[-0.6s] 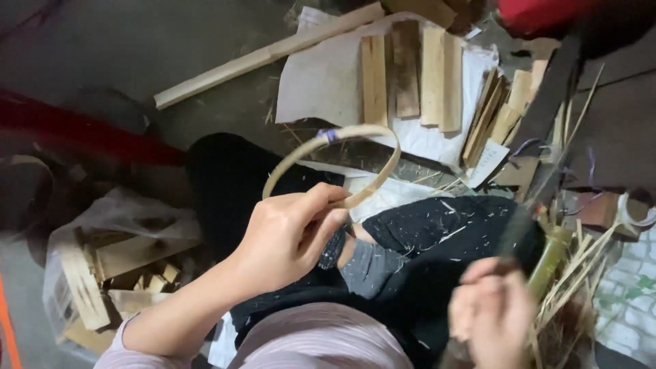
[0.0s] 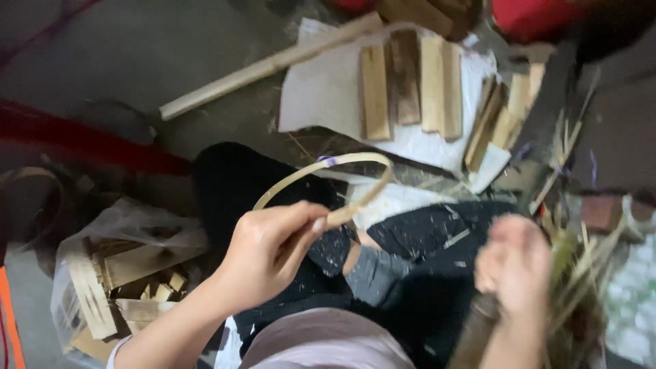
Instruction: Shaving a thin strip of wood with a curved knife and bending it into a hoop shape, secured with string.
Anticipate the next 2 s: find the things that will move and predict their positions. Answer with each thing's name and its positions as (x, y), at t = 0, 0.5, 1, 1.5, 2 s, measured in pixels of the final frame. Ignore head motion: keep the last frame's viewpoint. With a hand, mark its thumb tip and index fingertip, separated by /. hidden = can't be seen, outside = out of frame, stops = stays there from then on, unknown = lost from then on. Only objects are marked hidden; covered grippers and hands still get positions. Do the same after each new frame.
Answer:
thin wooden hoop tied with purple string: (322, 193) (302, 107) (342, 171) (321, 132) (325, 102)
curved dark knife: (497, 282) (381, 215) (372, 221) (375, 225) (378, 222)
left hand: (320, 227)/(328, 223) (332, 188)/(343, 178) (336, 227)/(361, 203) (338, 185)/(339, 182) (351, 201)/(355, 195)
right hand: (515, 225)/(500, 232) (373, 219)/(374, 238) (373, 278)/(377, 255) (366, 235)/(374, 227) (370, 209)/(379, 196)

